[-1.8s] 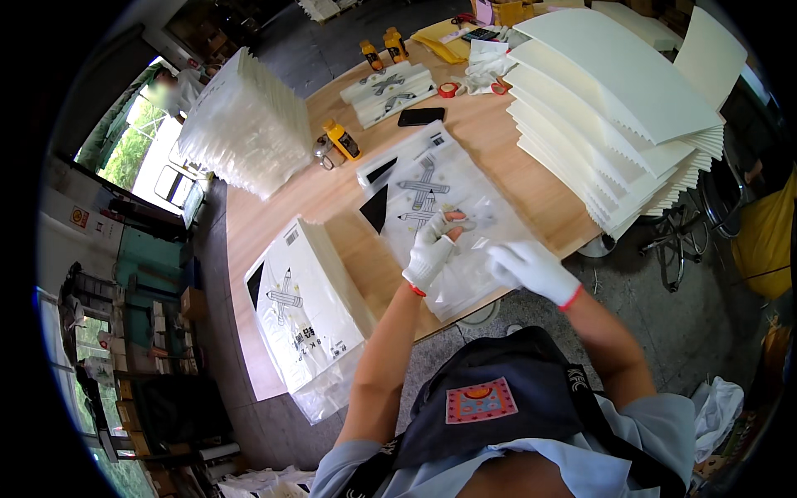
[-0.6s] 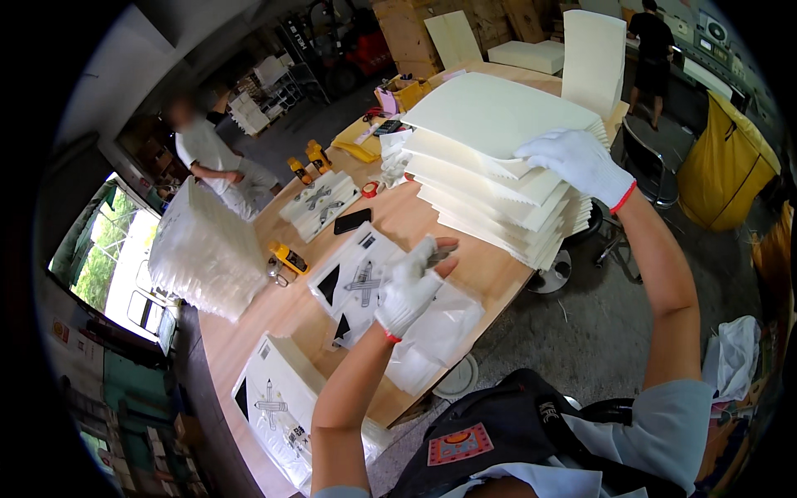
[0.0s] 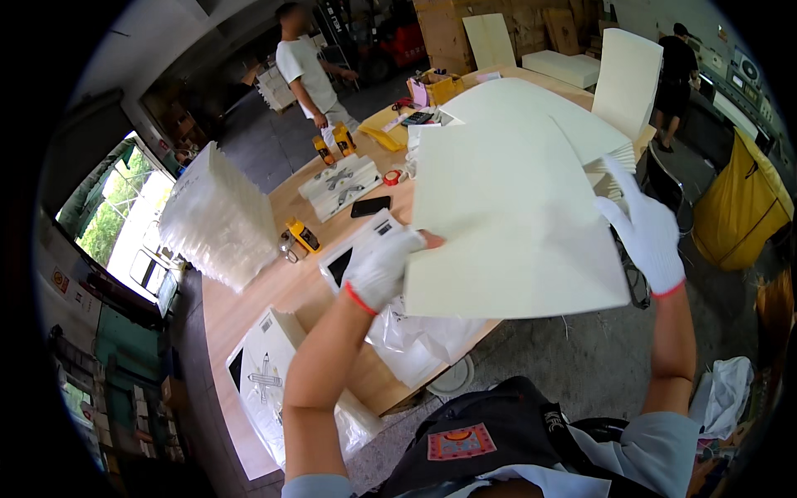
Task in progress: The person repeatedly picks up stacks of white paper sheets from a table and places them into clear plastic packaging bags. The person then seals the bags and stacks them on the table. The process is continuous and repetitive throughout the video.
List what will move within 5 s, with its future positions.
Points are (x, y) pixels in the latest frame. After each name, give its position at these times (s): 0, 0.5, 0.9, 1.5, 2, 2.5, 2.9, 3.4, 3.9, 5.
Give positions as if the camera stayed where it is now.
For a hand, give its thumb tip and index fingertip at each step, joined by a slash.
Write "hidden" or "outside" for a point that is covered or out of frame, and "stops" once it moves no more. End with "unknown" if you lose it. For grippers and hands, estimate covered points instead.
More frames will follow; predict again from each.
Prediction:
bundle of white paper sheets: (511, 222) (539, 235) (480, 327) (436, 314) (425, 329) (413, 349) (411, 342) (408, 322) (236, 389) (297, 354)
clear printed plastic bag: (408, 336) (408, 336) (377, 318) (383, 286) (376, 308) (388, 327) (402, 343) (406, 333) (242, 396) (298, 370)
left hand: (437, 243)/(445, 232) (512, 354)/(496, 297) (414, 313)/(411, 289) (423, 353)/(429, 346) (430, 350)/(431, 341) (389, 396)/(387, 402) (424, 430)/(416, 426) (410, 399)/(418, 399) (267, 467)/(258, 461) (432, 325)/(426, 326)
right hand: (597, 216)/(601, 189) (534, 310)/(533, 296) (541, 358)/(548, 353) (451, 324)/(449, 322) (448, 348)/(447, 328) (486, 349)/(494, 348) (507, 395)/(512, 389) (503, 341)/(501, 347) (344, 393)/(348, 397) (469, 371)/(468, 371)

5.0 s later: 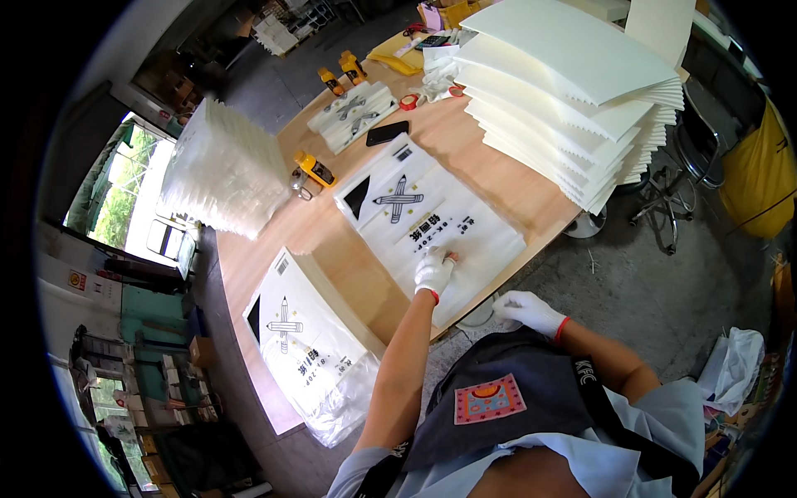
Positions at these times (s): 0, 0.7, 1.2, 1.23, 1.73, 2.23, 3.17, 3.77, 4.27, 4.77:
bundle of white paper sheets: (570, 45) (570, 45) (570, 45) (570, 45) (570, 45) (576, 35) (521, 222) (477, 265) (436, 267) (452, 280)
clear printed plastic bag: (426, 224) (422, 223) (432, 231) (443, 222) (430, 234) (430, 234) (430, 234) (429, 232) (400, 238) (429, 250)
left hand: (458, 259)/(452, 259) (427, 232)/(429, 231) (429, 207)/(427, 203) (430, 207)/(428, 201) (434, 210)/(415, 173) (537, 155)/(544, 146) (442, 246)/(411, 211) (483, 311)/(483, 304) (450, 280)/(455, 263) (420, 338)/(417, 344)
right hand: (499, 310)/(497, 309) (458, 239)/(461, 248) (431, 246)/(434, 238) (432, 250)/(433, 240) (604, 114)/(594, 94) (615, 81)/(605, 72) (572, 292)/(572, 278) (508, 256)/(503, 263) (479, 278)/(467, 250) (527, 286)/(534, 284)

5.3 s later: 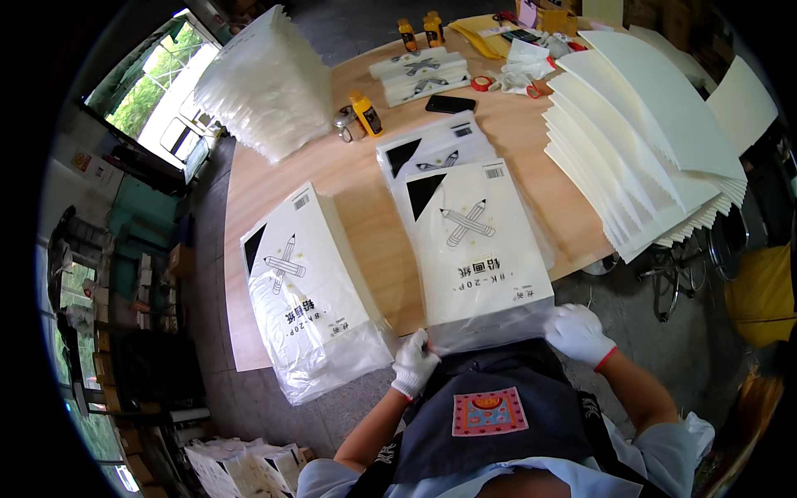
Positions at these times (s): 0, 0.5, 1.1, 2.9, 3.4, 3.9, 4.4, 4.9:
bundle of white paper sheets: (477, 243) (457, 247) (297, 276) stops
clear printed plastic bag: (478, 255) (460, 262) (303, 289) (308, 294) stops
bundle of white paper sheets: (666, 100) (666, 100) (666, 100) (666, 100) (669, 103) (663, 171) (623, 186) (519, 275)
clear printed plastic bag: (436, 147) (436, 147) (436, 147) (503, 214) (573, 238) (573, 238) (573, 238) (481, 230)
left hand: (433, 348)/(428, 346) (428, 321)/(430, 324) (296, 371)/(291, 369) (483, 208)/(488, 184) (495, 177)/(486, 144) (600, 158)/(613, 165) (583, 306)/(602, 247) (479, 252)/(484, 238)
right hand: (549, 329)/(552, 330) (522, 302)/(512, 309) (370, 324)/(378, 321) (475, 242)/(472, 229) (685, 170)/(681, 152) (647, 247)/(655, 214) (587, 272)/(593, 243) (565, 317)/(571, 309)

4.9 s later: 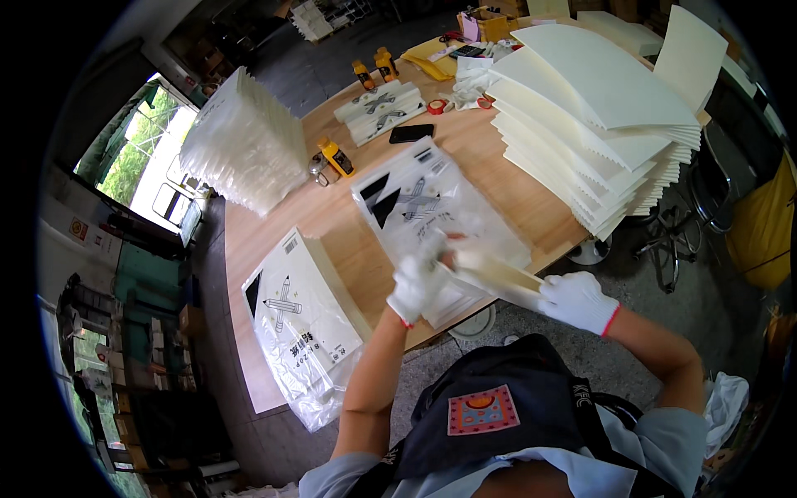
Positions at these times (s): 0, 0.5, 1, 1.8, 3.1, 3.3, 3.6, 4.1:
bundle of white paper sheets: (498, 276) (449, 234) (447, 272) (452, 263) (297, 311) stops
clear printed plastic bag: (430, 237) (431, 229) (428, 240) (455, 274) (303, 326) stops
clear printed plastic bag: hidden (394, 169) (394, 169) (394, 169) (394, 169) (394, 169) (439, 226) (443, 223)
left hand: (450, 260)/(451, 247) (500, 277)/(513, 263) (421, 324)/(415, 318) (429, 381)/(425, 385) (450, 343)/(449, 340) (471, 277)/(464, 275) (462, 266)/(459, 263) (409, 203)/(401, 203)
right hand: (549, 306)/(555, 298) (475, 285)/(480, 267) (509, 267)/(518, 269) (558, 333)/(567, 336) (477, 346)/(479, 347) (497, 338)/(498, 340) (493, 324)/(493, 328) (485, 260)/(493, 265)

